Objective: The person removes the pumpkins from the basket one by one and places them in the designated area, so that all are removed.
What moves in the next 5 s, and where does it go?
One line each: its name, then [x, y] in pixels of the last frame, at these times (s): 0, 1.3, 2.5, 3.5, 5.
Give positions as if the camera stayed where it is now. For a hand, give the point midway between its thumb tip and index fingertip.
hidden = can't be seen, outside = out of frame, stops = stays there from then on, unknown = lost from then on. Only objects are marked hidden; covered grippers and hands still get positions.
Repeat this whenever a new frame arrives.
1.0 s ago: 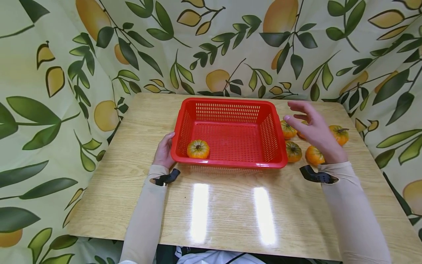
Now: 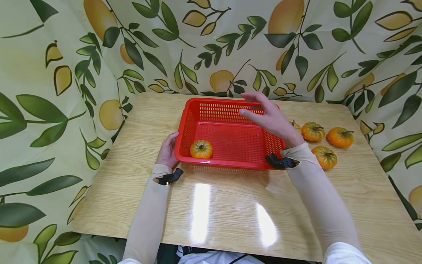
small orange pumpkin: [201, 150] [201, 150] [201, 150] [202, 150] [210, 145]
right hand: [244, 103] [202, 124] [194, 145] [197, 153] [203, 146]

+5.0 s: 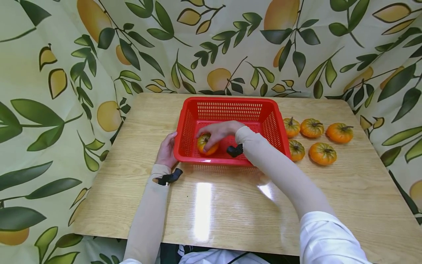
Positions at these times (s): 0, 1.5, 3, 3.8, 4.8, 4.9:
small orange pumpkin: [208, 144] [229, 113] [269, 111] [294, 114] [316, 115] [319, 115]
right hand: [201, 145] [223, 112] [265, 104] [292, 105] [316, 106] [318, 106]

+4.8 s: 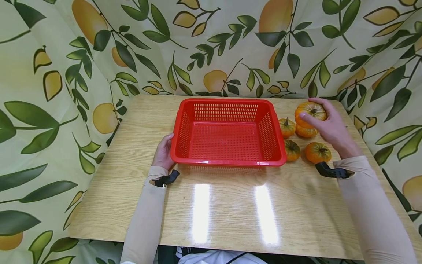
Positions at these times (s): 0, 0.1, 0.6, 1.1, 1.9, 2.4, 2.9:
small orange pumpkin: [310, 115] [313, 115] [326, 116] [340, 119] [351, 130] [353, 139] [350, 146]
right hand: [310, 106] [312, 106] [327, 107] [343, 111] [353, 121] [356, 130] [355, 137]

